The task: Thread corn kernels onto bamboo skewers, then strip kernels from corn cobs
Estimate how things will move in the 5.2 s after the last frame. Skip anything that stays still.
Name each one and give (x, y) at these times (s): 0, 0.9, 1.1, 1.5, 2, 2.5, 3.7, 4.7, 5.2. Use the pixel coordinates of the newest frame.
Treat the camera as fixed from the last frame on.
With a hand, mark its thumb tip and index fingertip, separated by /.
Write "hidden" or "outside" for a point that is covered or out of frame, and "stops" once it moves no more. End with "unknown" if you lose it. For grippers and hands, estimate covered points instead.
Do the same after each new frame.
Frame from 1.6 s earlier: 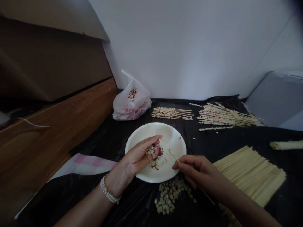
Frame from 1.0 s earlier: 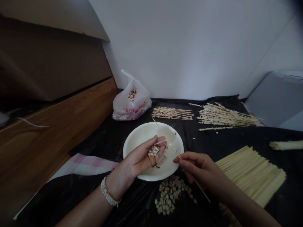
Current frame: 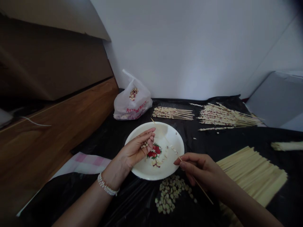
bamboo skewer with a few kernels: (182, 160) (181, 171) stops
left hand: (152, 136)/(154, 129) (145, 131)/(145, 124) (145, 130)/(144, 123) (145, 131)/(145, 124) (147, 131)/(148, 125) stops
right hand: (177, 162)/(172, 167) (176, 171)/(176, 182) (176, 171)/(176, 182) (176, 170)/(175, 182) (176, 169)/(175, 180) (175, 169)/(174, 181) (176, 170)/(174, 181) (175, 169)/(179, 184) (173, 169)/(177, 183)

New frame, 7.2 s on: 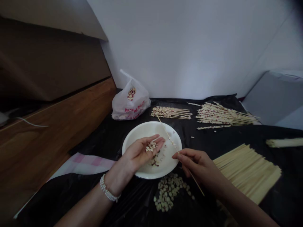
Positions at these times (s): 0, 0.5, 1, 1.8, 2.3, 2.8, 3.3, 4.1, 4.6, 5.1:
white enamel bowl with red flower: (152, 149) (152, 149) (152, 149) (152, 149) (155, 148) (160, 142) (167, 134) (166, 125) stops
bamboo skewer with a few kernels: (179, 154) (183, 153) (188, 142) (190, 142) (193, 138) (204, 130) (207, 129) (200, 136) (178, 136) (178, 136)
handful of corn kernels: (151, 147) (148, 150) (155, 163) (172, 193) stops
black plastic sheet: (134, 197) (134, 197) (134, 197) (134, 197) (134, 197) (134, 197) (134, 197) (134, 197) (134, 197) (127, 190)
left hand: (155, 142)/(159, 135) (151, 136)/(156, 135) (195, 192)/(207, 195) (145, 147)/(149, 152) (140, 137)/(137, 138) unknown
right hand: (175, 155)/(174, 164) (178, 151)/(176, 158) (185, 144)/(181, 148) (187, 141)/(183, 148) (191, 138)/(187, 144) (203, 131)/(198, 136) (206, 130)/(202, 135) (198, 137)/(194, 141) (209, 144)/(206, 135) (197, 177)/(197, 184)

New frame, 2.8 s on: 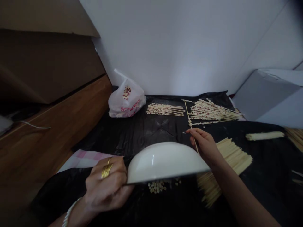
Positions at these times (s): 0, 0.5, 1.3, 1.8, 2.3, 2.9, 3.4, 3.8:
white enamel bowl with red flower: (153, 139) (159, 133) (159, 123) (157, 123) stops
bamboo skewer with a few kernels: (191, 128) (194, 127) (187, 134) (169, 133) stops
black plastic sheet: (136, 201) (136, 201) (136, 201) (136, 201) (126, 179) (136, 159) (129, 151) (129, 151)
right hand: (190, 130)/(187, 133) (192, 128)/(190, 132) (185, 134)/(183, 137) (193, 141)/(192, 132) (184, 167)/(184, 172) (190, 154)/(188, 154) (187, 152)/(182, 151) (176, 134)/(172, 135)

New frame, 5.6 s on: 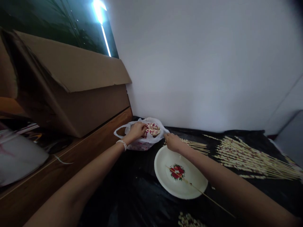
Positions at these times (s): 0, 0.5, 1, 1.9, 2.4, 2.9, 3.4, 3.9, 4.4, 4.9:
purple and white corn cob: (151, 128) (155, 126) (141, 110) (183, 151) (200, 144) (196, 137) (201, 139) (202, 140) (198, 142) (200, 141)
left hand: (146, 127)/(147, 129) (157, 129)/(155, 126) (144, 109)/(141, 105) (174, 147)/(169, 141) (171, 143)/(183, 159) (168, 140)/(180, 161) (188, 153)/(196, 155) (190, 156)/(194, 158) (189, 172)/(191, 160) (190, 159)/(193, 159)
right hand: (164, 144)/(164, 138) (165, 139)/(165, 134) (165, 149)/(163, 146) (176, 196)/(175, 175) (199, 146)/(193, 144) (199, 136)/(193, 138) (206, 132)/(198, 139) (201, 136)/(202, 146) (198, 136)/(198, 147) (199, 136)/(199, 146)

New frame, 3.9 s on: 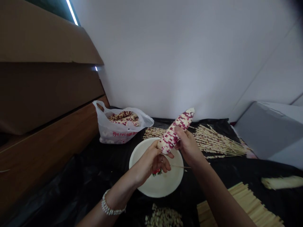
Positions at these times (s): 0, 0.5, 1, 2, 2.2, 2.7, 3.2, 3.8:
left hand: (164, 148)/(168, 149) (162, 164)/(166, 151) (164, 150)/(168, 150) (165, 153)/(167, 153) (163, 157)/(166, 153) (165, 154)/(166, 153) (163, 163)/(165, 152) (165, 154)/(165, 155)
right hand: (175, 127)/(176, 137) (173, 127)/(173, 137) (174, 127)/(174, 137) (173, 127)/(175, 135) (170, 128)/(173, 135) (172, 127)/(173, 133) (172, 128)/(174, 134) (171, 130)/(172, 131)

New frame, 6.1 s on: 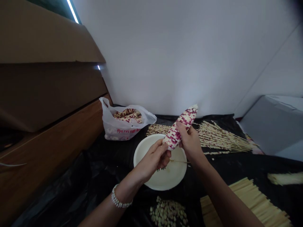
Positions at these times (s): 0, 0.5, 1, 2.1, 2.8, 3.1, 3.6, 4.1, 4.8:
left hand: (169, 143)/(170, 148) (166, 152)/(167, 148) (167, 140)/(169, 149) (169, 145)/(173, 152) (168, 150)/(172, 150) (167, 160)/(171, 152) (167, 148)/(170, 149) (168, 151)/(170, 148) (173, 148)/(178, 158)
right hand: (177, 124)/(177, 130) (174, 126)/(174, 128) (173, 126)/(176, 124) (170, 129)/(173, 126) (173, 126)/(174, 126) (171, 128)/(173, 126) (172, 127)/(175, 126) (175, 126)/(176, 124) (184, 124)/(181, 120)

